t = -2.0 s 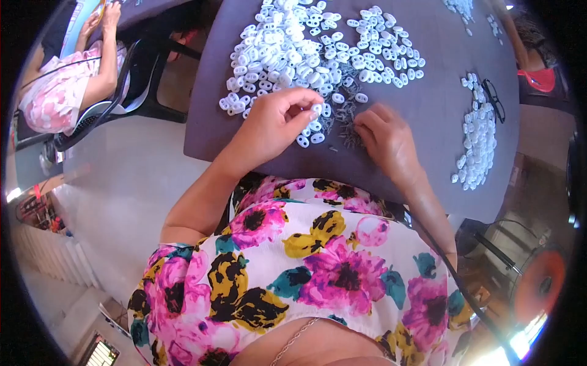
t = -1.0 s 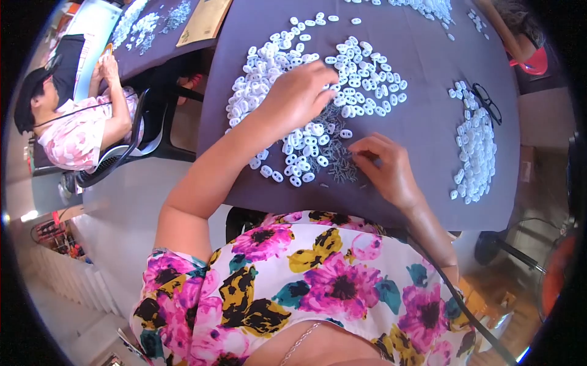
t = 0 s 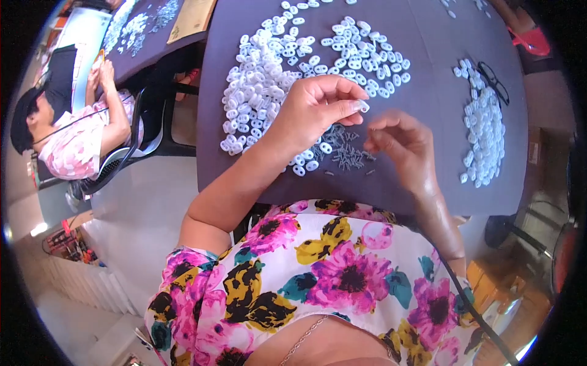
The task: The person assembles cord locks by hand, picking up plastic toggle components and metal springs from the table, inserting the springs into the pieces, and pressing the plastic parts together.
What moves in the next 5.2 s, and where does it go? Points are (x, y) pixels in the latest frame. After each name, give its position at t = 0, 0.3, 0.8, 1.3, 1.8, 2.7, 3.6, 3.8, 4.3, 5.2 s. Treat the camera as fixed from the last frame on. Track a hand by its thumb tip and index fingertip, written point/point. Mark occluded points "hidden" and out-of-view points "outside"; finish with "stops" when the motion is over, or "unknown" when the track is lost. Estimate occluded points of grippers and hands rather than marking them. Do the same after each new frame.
small white cord lock plunger: (362, 106) (361, 134) (366, 132) (366, 138) (367, 140) (365, 136) (366, 138) (366, 138) (363, 141) (374, 144)
left hand: (356, 103)/(364, 98) (359, 138)/(365, 132) (362, 137)/(370, 122) (361, 146)/(371, 129) (363, 149)/(373, 131) (360, 145)/(372, 128) (360, 147)/(374, 130) (360, 147)/(374, 130) (356, 147)/(368, 135) (343, 100)/(349, 85)
right hand: (377, 134)/(373, 127) (372, 135)/(370, 129) (375, 143)/(374, 136) (377, 146)/(380, 135) (374, 147)/(378, 136) (378, 146)/(379, 138) (372, 149)/(378, 138) (373, 150)/(379, 138) (370, 148)/(375, 142) (381, 143)/(372, 139)

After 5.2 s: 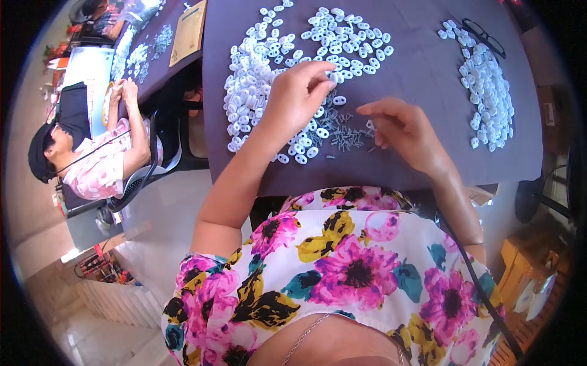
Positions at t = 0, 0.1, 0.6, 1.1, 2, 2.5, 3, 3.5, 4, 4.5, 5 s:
small white cord lock plunger: (370, 124) (373, 121) (371, 107) (367, 106) (366, 104) (371, 104) (361, 106) (359, 109) (358, 110) (358, 115) hidden
white oval cord lock shell: hidden (337, 78) (335, 91) (342, 102) (344, 107) (344, 106) (345, 110) (346, 111) (349, 112) (350, 115) (360, 133)
left hand: (330, 87)/(334, 71) (335, 83)/(336, 69) (331, 97)/(338, 83) (337, 101)/(349, 102) (347, 117)/(350, 98) (346, 117)/(349, 97) (345, 121)/(349, 100) (348, 122)/(349, 100) (348, 120)/(351, 101) (349, 128)/(354, 103) (351, 138)/(363, 110)
right hand: (377, 122)/(367, 119) (380, 117)/(369, 121) (378, 98)/(370, 101) (371, 105)/(365, 99) (370, 107)/(364, 98) (371, 110)/(366, 105) (365, 108)/(362, 102) (362, 110)/(359, 103) (363, 111)/(360, 104) (364, 119)/(362, 108) (360, 150)/(351, 125)

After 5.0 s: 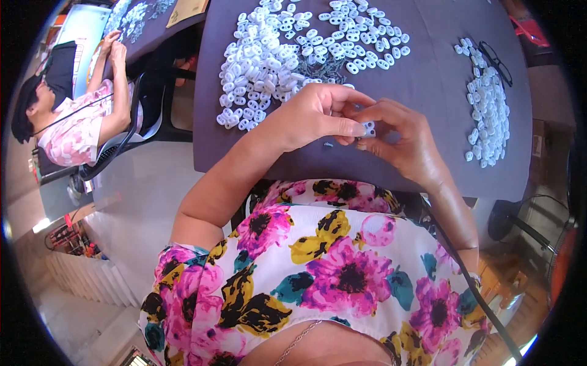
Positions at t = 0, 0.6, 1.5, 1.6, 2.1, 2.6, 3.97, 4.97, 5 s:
white oval cord lock shell: (368, 129) (409, 112) hidden hidden hidden hidden hidden hidden hidden
small white cord lock plunger: hidden hidden hidden (328, 56) (371, 67) (396, 111) (373, 108) (394, 103) (393, 102)
white oval cord lock shell: hidden hidden hidden hidden hidden (314, 53) (349, 89) hidden hidden
left hand: (358, 133)/(373, 106) (347, 97)/(354, 80) (314, 53)/(315, 43) (310, 52)/(311, 42) (312, 52)/(314, 41) (306, 50)/(309, 46) (350, 95)/(357, 83) (305, 54)/(303, 51) (305, 54)/(303, 51)
right hand: (365, 146)/(360, 119) (406, 122)/(406, 111) (353, 77)/(351, 64) (334, 64)/(335, 52) (357, 66)/(356, 60) (398, 116)/(394, 104) (383, 113)/(377, 105) (397, 106)/(394, 98) (397, 106)/(394, 98)

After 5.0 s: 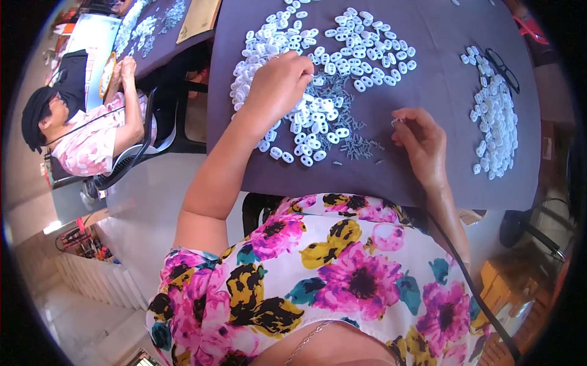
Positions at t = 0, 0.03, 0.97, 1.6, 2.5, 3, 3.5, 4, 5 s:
small white cord lock plunger: (395, 122) (395, 122) (395, 122) (371, 123) stops
white oval cord lock shell: hidden hidden (331, 69) (361, 102) (379, 150) (373, 148) (372, 145) (376, 145) (374, 151)
left hand: (310, 76)/(308, 72) (310, 76)/(308, 72) (326, 75)/(325, 66) (353, 94)/(357, 91) (370, 141)/(376, 127) (366, 138)/(365, 125) (364, 140)/(365, 130) (366, 134)/(368, 118) (365, 138)/(370, 124)
right hand: (399, 125)/(396, 118) (398, 125)/(395, 118) (399, 125)/(396, 118) (382, 127)/(384, 108) (370, 155)/(377, 139) (365, 161)/(374, 140) (365, 157)/(371, 137) (367, 153)/(375, 135) (367, 158)/(370, 145)

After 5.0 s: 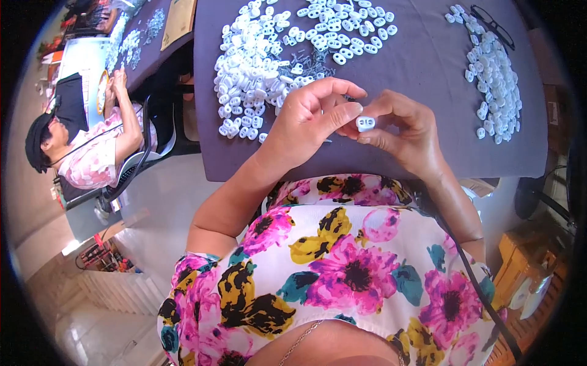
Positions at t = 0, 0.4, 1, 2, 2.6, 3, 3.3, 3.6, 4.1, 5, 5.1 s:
small white cord lock plunger: (358, 92) (358, 92) (355, 91) (412, 111) (398, 113) (396, 108) (387, 106) (371, 102) hidden hidden hidden
white oval cord lock shell: (365, 123) (366, 129) (449, 98) hidden (446, 103) stops
white oval cord lock shell: hidden hidden hidden hidden (334, 63) (322, 70) (347, 87) (358, 100) (357, 101) (349, 95) (353, 96)
left hand: (356, 111)/(362, 96) (358, 121)/(363, 101) (353, 93)/(351, 84) (330, 68)/(329, 54) (329, 64)/(328, 57) (323, 73)/(322, 66) (340, 86)/(346, 76) (351, 94)/(357, 86) (354, 103)/(354, 89) (342, 96)/(349, 84) (346, 100)/(353, 84)
right hand: (363, 134)/(365, 119) (363, 139)/(364, 126) (454, 109)/(454, 92) (420, 113)/(418, 108) (402, 116)/(401, 108) (400, 111)/(398, 107) (392, 110)/(386, 102) (364, 111)/(363, 99) (369, 105)/(365, 100) (369, 101)/(367, 104) (366, 100)/(364, 103)

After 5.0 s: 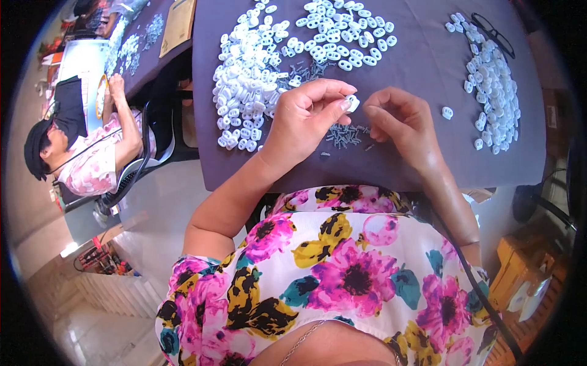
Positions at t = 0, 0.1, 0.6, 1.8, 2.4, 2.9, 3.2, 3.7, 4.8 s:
white oval cord lock shell: (351, 103) (355, 105) (359, 111) (345, 119) (348, 120) (347, 117) (344, 116) (344, 119) (338, 119)
left hand: (344, 104)/(351, 93) (349, 108)/(355, 93) (352, 110)/(360, 101) (343, 116)/(349, 109) (342, 129)/(352, 107) (342, 125)/(352, 108) (338, 121)/(346, 106) (342, 128)/(350, 109) (336, 117)/(335, 122)
right hand: (370, 110)/(369, 112) (368, 109)/(366, 111) (368, 112)/(367, 117) (364, 132)/(361, 128) (361, 120)/(353, 119) (357, 121)/(354, 123) (358, 117)/(353, 121) (356, 115)/(351, 123) (350, 122)/(347, 113)

